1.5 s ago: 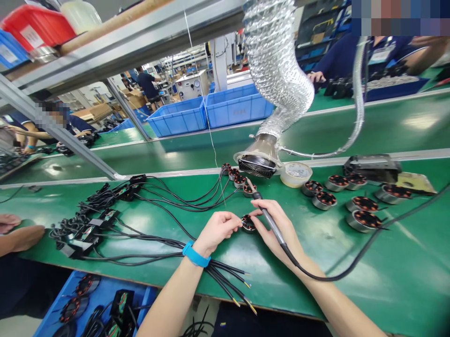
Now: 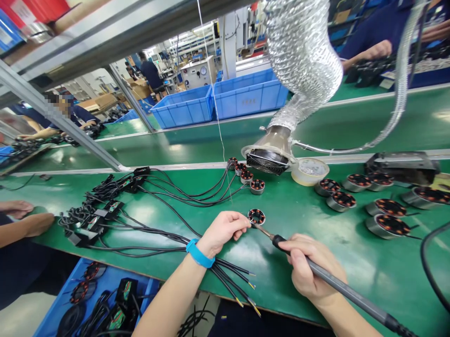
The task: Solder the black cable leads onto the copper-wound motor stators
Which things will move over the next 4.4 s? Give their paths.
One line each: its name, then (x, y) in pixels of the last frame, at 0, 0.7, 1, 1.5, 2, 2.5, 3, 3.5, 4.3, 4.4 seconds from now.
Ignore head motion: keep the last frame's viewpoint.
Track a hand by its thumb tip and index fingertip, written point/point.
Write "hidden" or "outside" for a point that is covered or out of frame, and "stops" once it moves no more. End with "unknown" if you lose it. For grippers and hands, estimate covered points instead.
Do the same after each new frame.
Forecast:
soldering iron: (313, 267) (321, 254) (315, 247) (281, 226) (273, 222) (279, 230) (280, 229) (279, 228) (283, 225) (280, 227)
copper-wound motor stator: (257, 218) (257, 218) (257, 218) (257, 218) (261, 218) (270, 227) (272, 227) stops
thin solder wire: (221, 139) (221, 139) (221, 139) (221, 139) (221, 139) (218, 118) (258, 105) (262, 107) stops
left hand: (252, 223)/(250, 228) (253, 222)/(250, 228) (253, 222)/(250, 228) (254, 222)/(251, 229) (246, 219)/(245, 224) (238, 207)/(237, 211) (263, 221)/(252, 224) (258, 223)/(249, 226) (271, 223)/(259, 226) (272, 225)/(256, 227)
right hand: (292, 247)/(280, 245) (302, 236)/(289, 233) (296, 227)/(285, 220) (266, 227)/(266, 204) (259, 223)/(257, 204) (269, 230)/(265, 213) (271, 231)/(266, 214) (269, 229)/(265, 212) (269, 224)/(266, 210) (268, 225)/(265, 210)

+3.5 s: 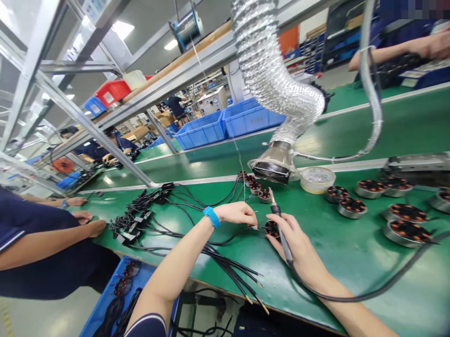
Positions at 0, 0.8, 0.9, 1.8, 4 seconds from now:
soldering iron: (281, 231) (283, 228) (280, 230) (280, 229) (358, 249)
copper-wound motor stator: (273, 229) (276, 229) (274, 228) (272, 227) (260, 205)
black cable with controller box: (193, 222) (195, 224) (193, 224) (192, 226) (194, 209)
thin solder wire: (235, 145) (235, 145) (235, 145) (235, 145) (200, 146)
left hand: (262, 227)/(256, 231) (271, 225)/(264, 231) (272, 228)/(262, 232) (272, 237)/(259, 234) (211, 207)/(212, 209)
right hand: (272, 233)/(266, 216) (271, 228)/(266, 215) (270, 228)/(265, 214) (267, 223)/(264, 212) (335, 243)/(333, 227)

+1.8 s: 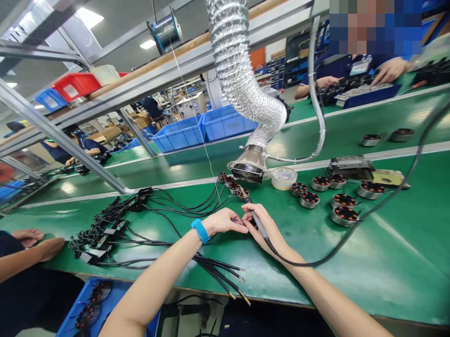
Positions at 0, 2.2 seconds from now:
soldering iron: (257, 223) (315, 232)
copper-wound motor stator: (250, 222) (239, 202)
black cable with controller box: (174, 229) (176, 212)
thin solder wire: (205, 148) (182, 147)
left hand: (251, 231)/(239, 230) (194, 208)/(195, 210)
right hand: (246, 219)/(243, 209) (299, 229)/(297, 216)

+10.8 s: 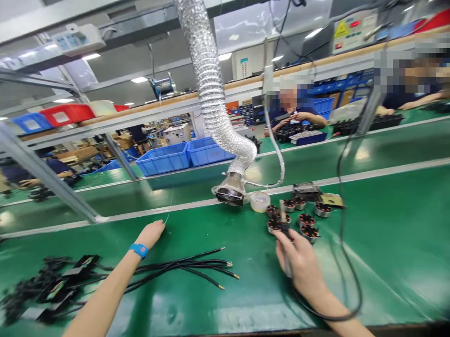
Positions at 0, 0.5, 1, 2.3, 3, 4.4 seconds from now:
soldering iron: (285, 239) hidden hidden (249, 239) (243, 235) (245, 234)
copper-wound motor stator: (275, 227) hidden hidden (241, 237) (235, 235) (233, 234)
black cable with controller box: hidden hidden hidden (146, 275) (154, 269) (152, 267)
thin solder wire: (171, 168) (172, 175) (181, 175) stops
left hand: (161, 228)/(164, 231) (208, 247)/(204, 251) (208, 262)/(206, 263) (211, 237)/(210, 248) (232, 228)/(228, 236) (228, 259)/(227, 261)

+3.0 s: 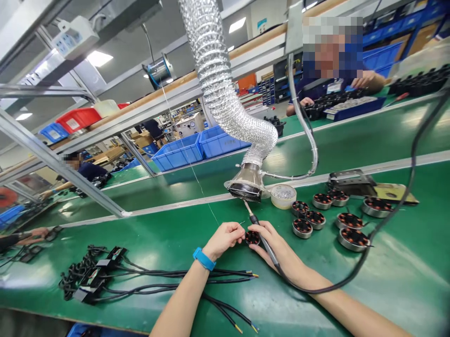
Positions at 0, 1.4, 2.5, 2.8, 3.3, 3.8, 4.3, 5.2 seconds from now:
soldering iron: (262, 239) (263, 239) (253, 244) (253, 244) (255, 242) (256, 242) (280, 243) (278, 239)
left hand: (248, 230)/(243, 238) (244, 265)/(243, 267) (235, 234)/(234, 240) (234, 232)/(233, 238) (239, 241)/(239, 246) (234, 237)/(235, 241) stops
right hand: (254, 243)/(249, 229) (248, 239)/(249, 224) (239, 237)/(239, 232) (239, 237)/(239, 231) (243, 237)/(238, 230) (246, 236)/(240, 228) (258, 235)/(253, 237) (261, 230)/(255, 234)

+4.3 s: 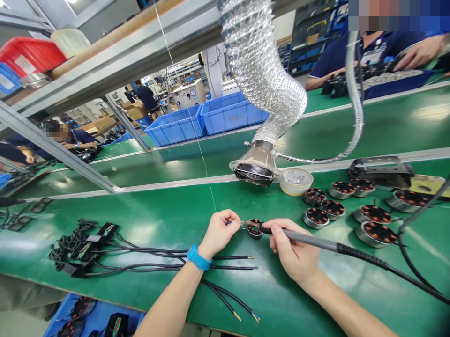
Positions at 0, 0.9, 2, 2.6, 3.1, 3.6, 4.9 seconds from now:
soldering iron: (299, 237) (298, 232) (262, 232) (277, 232) (296, 239) (300, 238) (257, 233)
right hand: (271, 225)/(265, 227) (276, 221)/(268, 223) (252, 224)/(242, 212) (262, 221)/(255, 210) (271, 228)/(264, 229) (275, 227)/(267, 227) (250, 228)/(239, 215)

